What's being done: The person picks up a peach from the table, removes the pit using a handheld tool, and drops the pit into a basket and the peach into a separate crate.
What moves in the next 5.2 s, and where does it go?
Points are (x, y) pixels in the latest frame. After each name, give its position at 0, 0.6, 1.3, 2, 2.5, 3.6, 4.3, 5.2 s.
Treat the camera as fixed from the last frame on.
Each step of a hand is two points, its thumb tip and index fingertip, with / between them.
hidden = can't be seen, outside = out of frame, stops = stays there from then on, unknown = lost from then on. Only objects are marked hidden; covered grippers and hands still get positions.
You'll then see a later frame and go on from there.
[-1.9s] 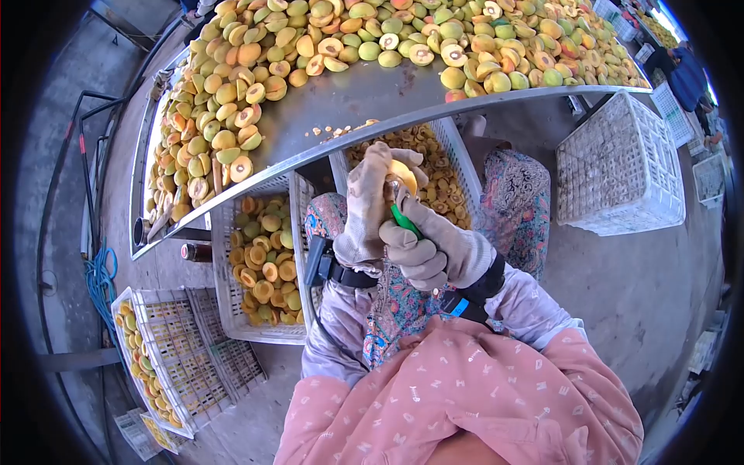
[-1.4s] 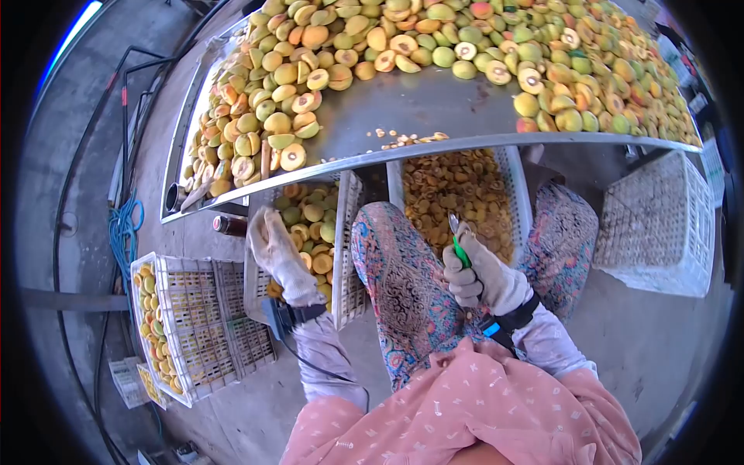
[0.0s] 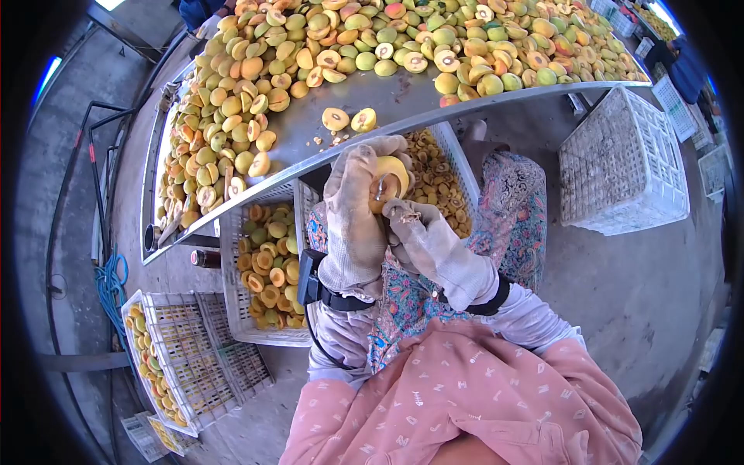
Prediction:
green-handled pitting tool: (393, 212) (406, 216) (410, 212) (393, 185) (395, 142) (385, 216) (380, 219) (374, 217)
yellow peach half: (388, 179) (397, 181) (409, 180) hidden hidden hidden hidden hidden
yellow peach half: (335, 119) (335, 119) (335, 119) (335, 119) (354, 126) (366, 192) (368, 190) (381, 193)
left hand: (357, 153)/(393, 145) (379, 156)/(404, 157) (399, 157)/(416, 163) (268, 167)/(260, 164) (356, 116)/(351, 109) (335, 169)/(364, 160) (359, 165)/(369, 159) (350, 151)/(393, 166)
right hand: (387, 208)/(374, 217) (409, 192)/(420, 241) (411, 189)/(419, 226) (383, 190)/(392, 198) (388, 148)/(388, 150) (376, 240)/(371, 228) (361, 240)/(363, 243) (363, 243)/(392, 255)

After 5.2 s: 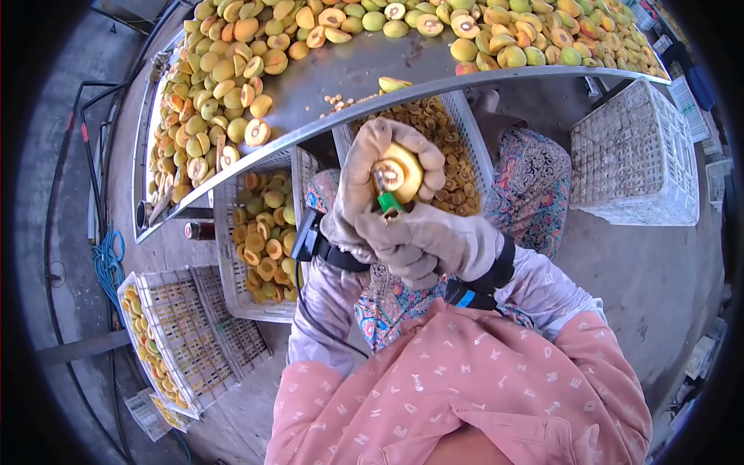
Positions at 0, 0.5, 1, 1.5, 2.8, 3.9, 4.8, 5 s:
green-handled pitting tool: (388, 203) (406, 193) (429, 206) (429, 221) (410, 159) (429, 180) (411, 212) (407, 212)
yellow peach half: (396, 173) (293, 196) hidden hidden hidden hidden hidden hidden
orange peach half: (257, 133) (257, 133) (257, 133) (257, 133) (375, 125) (408, 161) (400, 168) (394, 177)
peach pit with flesh: hidden hidden hidden hidden (377, 125) hidden hidden (388, 179)
left hand: (361, 123)/(412, 143) (268, 179)/(288, 176) (299, 252)/(285, 262) (284, 235)/(277, 242) (348, 99)/(373, 92) (383, 142)/(413, 127) (378, 142)/(391, 134) (372, 143)/(408, 152)
right hand: (375, 235)/(407, 248) (390, 207)/(401, 222) (413, 212)/(425, 216) (413, 227)/(426, 231) (399, 170)/(399, 174) (423, 176)/(419, 196) (412, 174)/(422, 228) (409, 179)/(418, 231)

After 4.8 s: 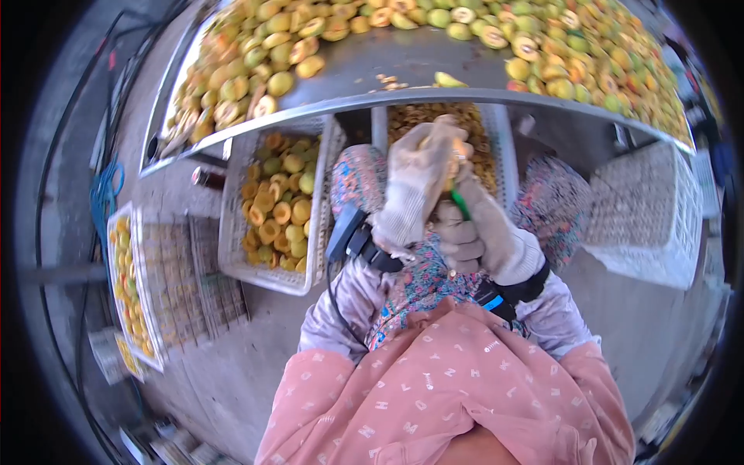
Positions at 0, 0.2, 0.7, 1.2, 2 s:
green-handled pitting tool: (458, 200) (458, 198) (469, 205) (475, 195) (483, 124)
yellow-green peach half: (450, 80) (450, 80) (450, 80) (450, 80) (458, 61)
orange peach half: (456, 157) (449, 162) (475, 168) (320, 149) hidden
peach pit with flesh: hidden (447, 163) (464, 164) (479, 165) hidden
left hand: (444, 126)/(453, 124) (443, 124)/(470, 143) (475, 127)/(485, 148) (313, 127)/(303, 127) (460, 56)/(452, 50)
right hand: (468, 165)/(466, 218) (467, 168)/(464, 220) (475, 180)/(473, 228) (484, 179)/(481, 225) (481, 123)/(465, 142)

